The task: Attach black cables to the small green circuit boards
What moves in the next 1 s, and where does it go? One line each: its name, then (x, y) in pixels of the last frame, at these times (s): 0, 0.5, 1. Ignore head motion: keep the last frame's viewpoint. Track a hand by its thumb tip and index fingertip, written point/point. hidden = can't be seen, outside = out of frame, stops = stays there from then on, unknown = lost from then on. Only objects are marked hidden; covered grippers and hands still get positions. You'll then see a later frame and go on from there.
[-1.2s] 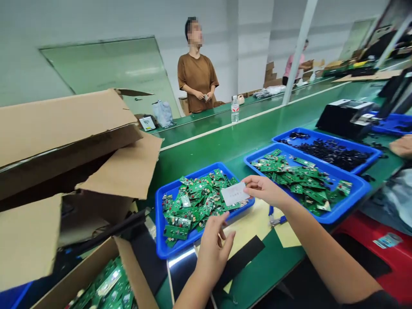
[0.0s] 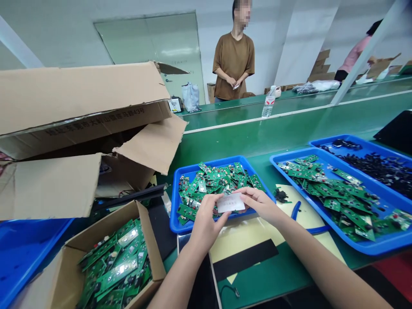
left hand: (226, 211)/(225, 197) (228, 211)/(224, 195) (227, 207)/(219, 190)

